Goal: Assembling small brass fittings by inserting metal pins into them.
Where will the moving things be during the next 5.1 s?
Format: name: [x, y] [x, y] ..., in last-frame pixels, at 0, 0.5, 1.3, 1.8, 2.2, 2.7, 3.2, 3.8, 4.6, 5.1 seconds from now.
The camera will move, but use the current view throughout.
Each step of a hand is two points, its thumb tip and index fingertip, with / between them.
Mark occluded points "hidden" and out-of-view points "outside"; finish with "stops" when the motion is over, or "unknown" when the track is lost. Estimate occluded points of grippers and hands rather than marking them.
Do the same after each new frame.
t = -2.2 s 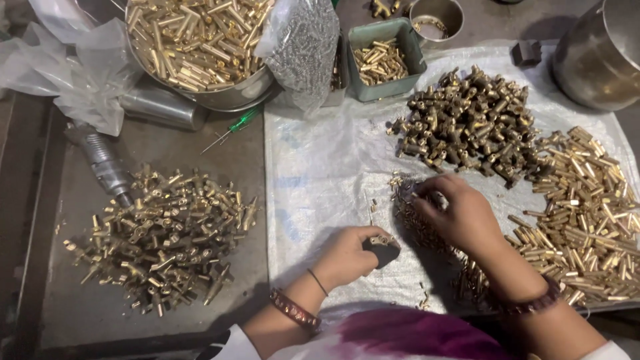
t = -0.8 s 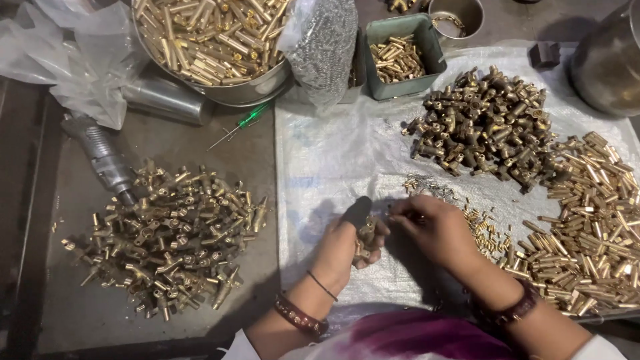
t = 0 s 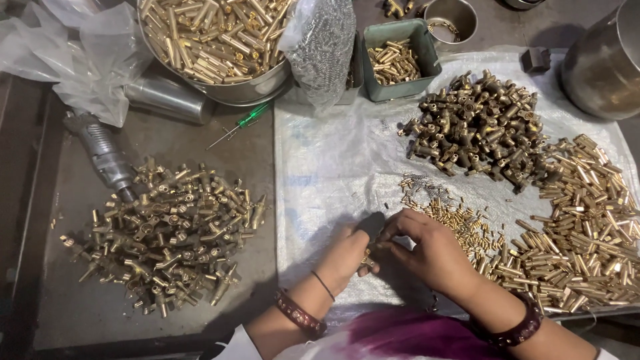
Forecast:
brass fitting: [368, 256] [372, 253] [365, 219] [378, 232] [377, 240] [375, 230] [365, 215] [386, 240] [379, 262] [360, 236]
left hand: [369, 232]/[382, 236] [382, 224]/[389, 243] [372, 229]/[385, 215] [393, 242]/[399, 233] [388, 252]/[395, 234] [386, 247]/[396, 233] [368, 220]/[374, 204] [390, 255]/[398, 233] [398, 250]/[405, 246] [361, 205]/[376, 225]
right hand: [391, 248]/[388, 237] [425, 161]/[431, 145] [448, 244]/[434, 226] [440, 177]/[430, 165] [400, 240]/[395, 229] [473, 213]/[476, 195] [464, 214]/[462, 197] [414, 232]/[404, 220] [410, 244]/[396, 214] [416, 246]/[409, 232]

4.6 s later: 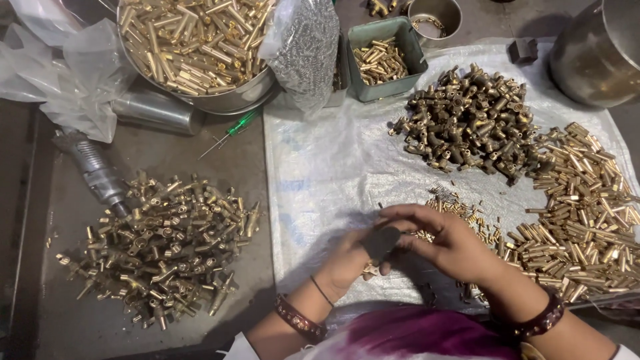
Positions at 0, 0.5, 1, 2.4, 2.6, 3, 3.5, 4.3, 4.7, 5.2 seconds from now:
brass fitting: [371, 262] [350, 238] [354, 241] [348, 241] [379, 251] [364, 216] [364, 223] [275, 210] [170, 204] hidden
left hand: [389, 250]/[396, 245] [349, 206]/[365, 226] [351, 205]/[368, 222] [357, 214]/[368, 222] [392, 257]/[398, 247] [378, 228]/[379, 208] [371, 241]/[377, 218] [280, 228]/[288, 193] [186, 226]/[182, 189] [413, 269]/[423, 249]
right hand: [398, 243]/[383, 213] [407, 244]/[400, 230] [381, 234]/[375, 220] [432, 210]/[423, 198] [440, 177]/[443, 159] [433, 182]/[432, 168] [428, 185]/[430, 170] [509, 194]/[511, 178] [529, 209]/[531, 197] [446, 240]/[435, 231]

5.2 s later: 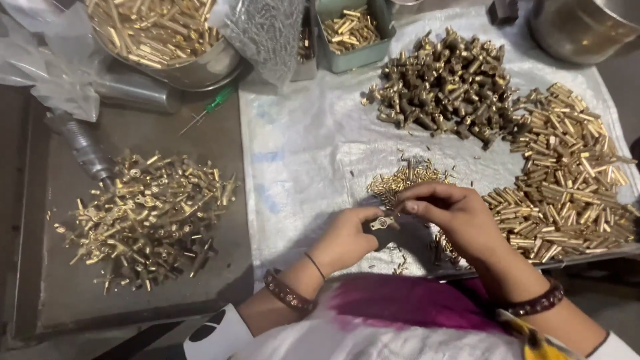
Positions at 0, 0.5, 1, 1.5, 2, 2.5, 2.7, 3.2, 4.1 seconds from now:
brass fitting: [384, 222] [367, 218] [350, 213] [348, 217] [351, 227] [353, 204] [369, 203] [356, 205] [351, 197]
left hand: [382, 240]/[393, 221] [384, 231]/[384, 239] [353, 193]/[362, 211] [341, 196]/[356, 205] [350, 202]/[363, 210] [355, 209]/[371, 200] [357, 220]/[368, 182] [348, 216]/[356, 197] [356, 212]/[364, 197]
right hand: [411, 210]/[401, 202] [393, 222]/[386, 207] [389, 186]/[385, 173] [360, 215]/[360, 204] [371, 213]/[370, 203] [433, 158]/[442, 140] [387, 186]/[389, 168] [381, 209]/[376, 195] [524, 163]/[518, 153]

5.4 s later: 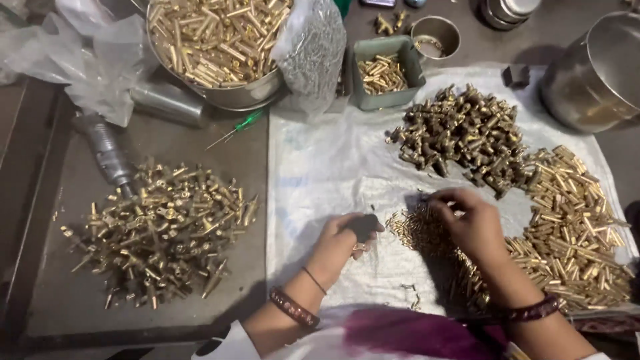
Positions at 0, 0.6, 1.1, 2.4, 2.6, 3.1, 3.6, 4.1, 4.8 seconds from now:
brass fitting: [364, 240] [358, 241] [359, 253] [369, 226] [375, 239] stops
small brass pin: hidden hidden hidden hidden hidden hidden hidden [506, 203] [391, 225]
left hand: [368, 225]/[377, 235] [363, 211]/[375, 234] [359, 223]/[370, 235] [377, 238]/[383, 223] [383, 246]/[389, 227] [382, 249]/[389, 228] [382, 248]/[382, 237] [380, 251]/[391, 238] [383, 248]/[387, 230]
right hand: [433, 214]/[431, 199] [392, 226]/[388, 214] [375, 240]/[375, 228] [406, 289]/[405, 265] [410, 241]/[404, 228] [403, 237]/[401, 225] [534, 201]/[547, 200] [484, 200]/[486, 194] [405, 229]/[398, 218]

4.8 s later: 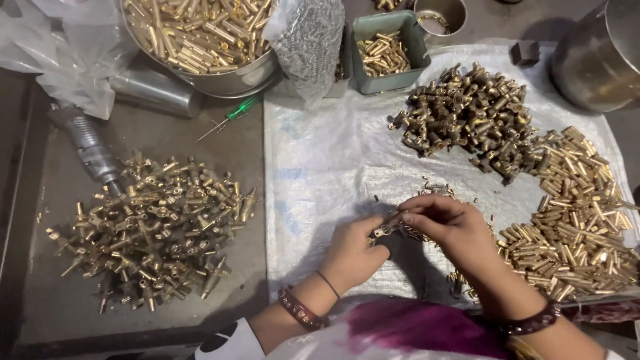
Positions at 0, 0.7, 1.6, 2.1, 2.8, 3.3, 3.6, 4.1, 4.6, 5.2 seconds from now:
brass fitting: [384, 230] [384, 238] [366, 238] [368, 239] [365, 244] [367, 245] [370, 242] [366, 242] [369, 249] [367, 241]
left hand: [390, 240]/[393, 221] [393, 249]/[400, 233] [375, 209]/[388, 227] [374, 205]/[388, 225] [364, 213]/[372, 226] [366, 219]/[376, 228] [369, 207]/[379, 224] [366, 206]/[378, 218] [378, 216]/[387, 230] [387, 234]/[391, 241]
right hand: [413, 220]/[405, 209] [401, 231]/[406, 222] [409, 213]/[400, 198] [405, 216]/[400, 202] [385, 238]/[383, 220] [384, 234]/[386, 219] [384, 230]/[387, 217] [389, 231]/[389, 217] [392, 238]/[393, 225] [476, 173]/[479, 156]

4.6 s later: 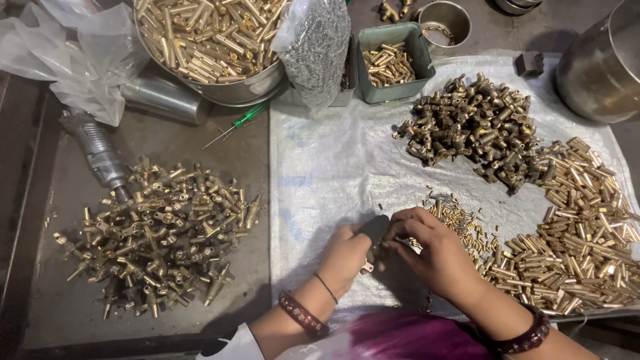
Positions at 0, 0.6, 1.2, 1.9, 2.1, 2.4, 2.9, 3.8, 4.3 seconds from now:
brass fitting: [371, 257] [369, 250] [377, 243] [380, 230] [399, 240] [397, 233] [399, 234] [391, 227] [388, 231]
left hand: [380, 225]/[389, 238] [389, 242]/[393, 249] [391, 254]/[399, 242] [383, 240]/[396, 229] [405, 255]/[414, 244] [397, 248]/[407, 240] [404, 251]/[410, 242] [395, 246]/[398, 232] [401, 245]/[402, 240]
right hand: [394, 246]/[394, 234] [478, 182]/[481, 165] [471, 200]/[472, 193] [445, 224]/[447, 210] [437, 237]/[432, 218] [423, 236]/[423, 222] [425, 234]/[419, 221] [427, 230]/[420, 215] [415, 241]/[409, 223]

